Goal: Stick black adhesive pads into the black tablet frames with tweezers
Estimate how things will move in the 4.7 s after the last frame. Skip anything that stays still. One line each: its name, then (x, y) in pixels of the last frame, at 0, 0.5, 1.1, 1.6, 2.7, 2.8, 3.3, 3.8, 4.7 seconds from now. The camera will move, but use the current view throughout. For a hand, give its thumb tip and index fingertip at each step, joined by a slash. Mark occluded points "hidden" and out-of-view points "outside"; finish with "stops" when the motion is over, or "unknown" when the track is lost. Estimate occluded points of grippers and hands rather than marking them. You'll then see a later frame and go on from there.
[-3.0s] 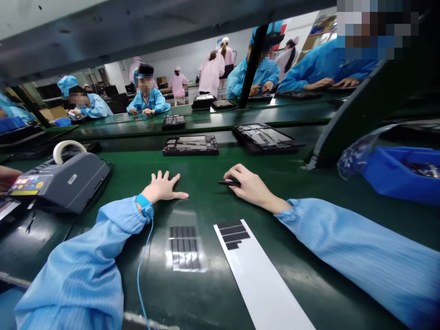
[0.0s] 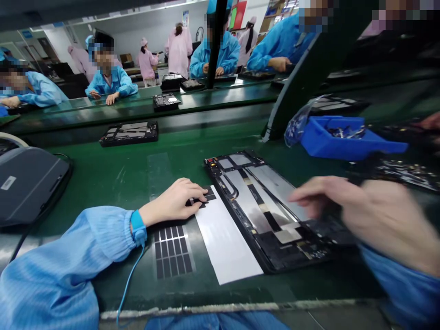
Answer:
black tweezers: hidden (225, 187) (264, 176) (256, 181) (263, 183) (259, 183) (189, 194) (195, 202) (231, 168)
left hand: (202, 202)/(206, 204) (205, 205)/(206, 205) (205, 204)/(205, 203) (204, 203)/(205, 203) (204, 203)/(205, 203) (204, 203)/(205, 203) (178, 209)/(173, 202) (177, 223)/(173, 202) (218, 210)/(222, 192)
right hand: (289, 174)/(278, 203) (211, 195)/(212, 196) (237, 177)/(249, 188) (234, 182)/(242, 193) (234, 184)/(242, 197) (234, 186)/(243, 199) (179, 204)/(185, 206) (180, 209)/(186, 217) (221, 171)/(229, 178)

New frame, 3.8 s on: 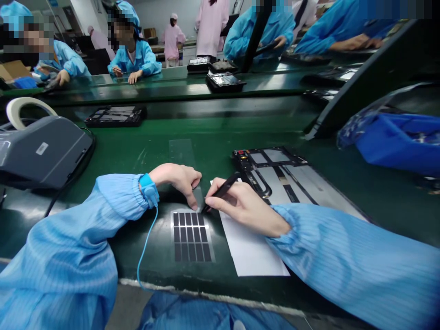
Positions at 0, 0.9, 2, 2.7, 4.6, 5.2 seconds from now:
black tweezers: (221, 192) (265, 161) (264, 154) (271, 152) (381, 249) (235, 134)
black tablet frame: (292, 188) (292, 188) (292, 188) (292, 188) (321, 187) (205, 121)
left hand: (194, 210)/(191, 189) (244, 204)/(251, 186) (229, 205)/(253, 198) (234, 208)/(259, 198) (240, 215)/(249, 210) (241, 216)/(248, 211)
right hand: (204, 197)/(209, 206) (252, 163)/(260, 172) (252, 158)/(258, 165) (257, 153)/(263, 161) (344, 235)/(354, 202) (228, 137)/(231, 130)

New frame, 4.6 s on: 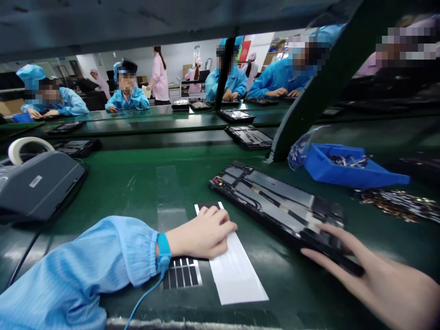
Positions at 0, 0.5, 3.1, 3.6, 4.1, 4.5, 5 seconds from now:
black tweezers: (340, 259) (215, 161) (250, 143) (348, 228) (329, 218) (235, 209) (232, 204)
black tablet frame: (276, 205) (187, 152) (152, 145) stops
black tablet frame: (249, 137) (249, 137) (225, 140) (267, 205) (264, 221) stops
left hand: (224, 237)/(232, 230) (225, 237)/(231, 232) (224, 239)/(231, 234) (216, 232)/(221, 225) (211, 216)/(219, 211) (214, 218)/(218, 214) (213, 219)/(218, 213)
right hand: (313, 249)/(311, 217) (209, 164)/(211, 158) (242, 145)/(241, 145) (318, 230)/(307, 212) (293, 206)/(299, 234) (220, 213)/(218, 216) (217, 211)/(223, 215)

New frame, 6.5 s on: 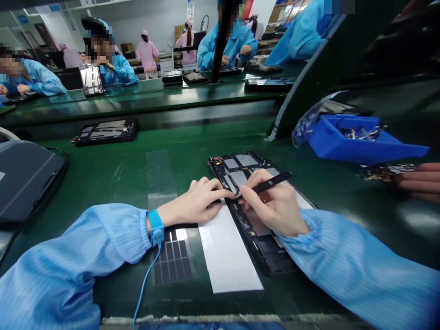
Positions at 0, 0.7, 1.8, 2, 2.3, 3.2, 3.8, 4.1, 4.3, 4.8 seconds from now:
black tweezers: (264, 186) (262, 182) (194, 197) (247, 154) (235, 168) (205, 174) (229, 165) stops
left hand: (219, 205)/(235, 199) (218, 201)/(220, 202) (173, 221)/(176, 210) (184, 208)/(176, 201) (217, 196)/(219, 193) unknown
right hand: (239, 185)/(248, 197) (228, 187)/(226, 184) (178, 203)/(184, 207) (226, 161)/(231, 167) (222, 172)/(232, 178) (190, 181)/(197, 184) (222, 168)/(230, 176) stops

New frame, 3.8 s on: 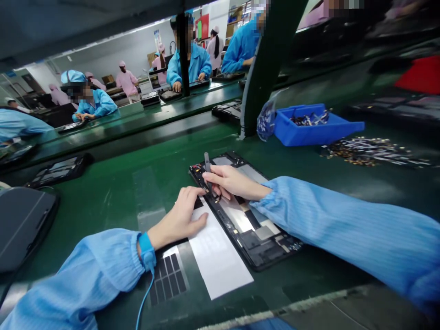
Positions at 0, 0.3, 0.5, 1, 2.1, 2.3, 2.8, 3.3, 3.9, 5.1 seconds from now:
black tweezers: (208, 172) (209, 171) (209, 171) (209, 170) (214, 165) (214, 165) (228, 221) (320, 225) (173, 159) hidden
black tablet frame: (245, 209) (245, 209) (245, 209) (245, 209) (245, 209) (245, 209) (245, 209) (254, 192) (146, 157) (99, 164)
black tablet frame: (228, 113) (228, 113) (228, 113) (228, 113) (228, 113) (228, 113) (228, 113) (228, 113) (228, 113) (193, 131)
left hand: (205, 213)/(209, 197) (204, 214)/(208, 198) (204, 214)/(211, 199) (200, 214)/(218, 206) (204, 219)/(211, 199) (206, 218)/(213, 203) (211, 230)/(221, 216) (213, 228)/(222, 219) (219, 232)/(225, 222) (215, 232)/(225, 224)
right hand: (203, 176)/(211, 182) (204, 173)/(212, 180) (204, 172)/(211, 179) (203, 173)/(209, 179) (204, 166)/(212, 172) (203, 166)/(213, 173) (223, 224)/(226, 235) (296, 223)/(294, 190) (168, 165)/(172, 157) (206, 140)/(217, 137)

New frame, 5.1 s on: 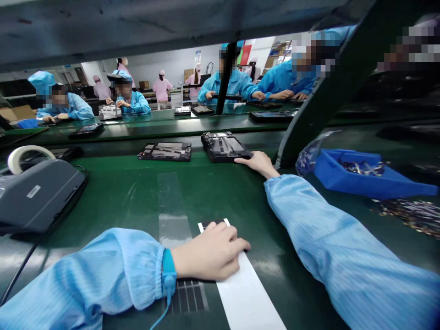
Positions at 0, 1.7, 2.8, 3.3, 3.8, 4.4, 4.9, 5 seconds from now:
black tweezers: hidden outside (280, 209) (288, 215) (288, 226) (210, 230) (194, 229) (195, 229)
black tablet frame: (225, 147) (282, 244) stops
left hand: (236, 255)/(247, 249) (216, 226)/(217, 228) (215, 237)/(220, 229) (214, 236)/(217, 228) (214, 236)/(217, 228) (202, 226)/(207, 224) (180, 237)/(193, 219) (179, 235)/(192, 218)
right hand: (235, 158)/(245, 158) (371, 224)/(351, 243) (246, 214)/(259, 223) (258, 210)/(272, 225) (255, 217)/(267, 234) (192, 240)/(197, 242) (181, 236)/(187, 241) (181, 236)/(187, 241)

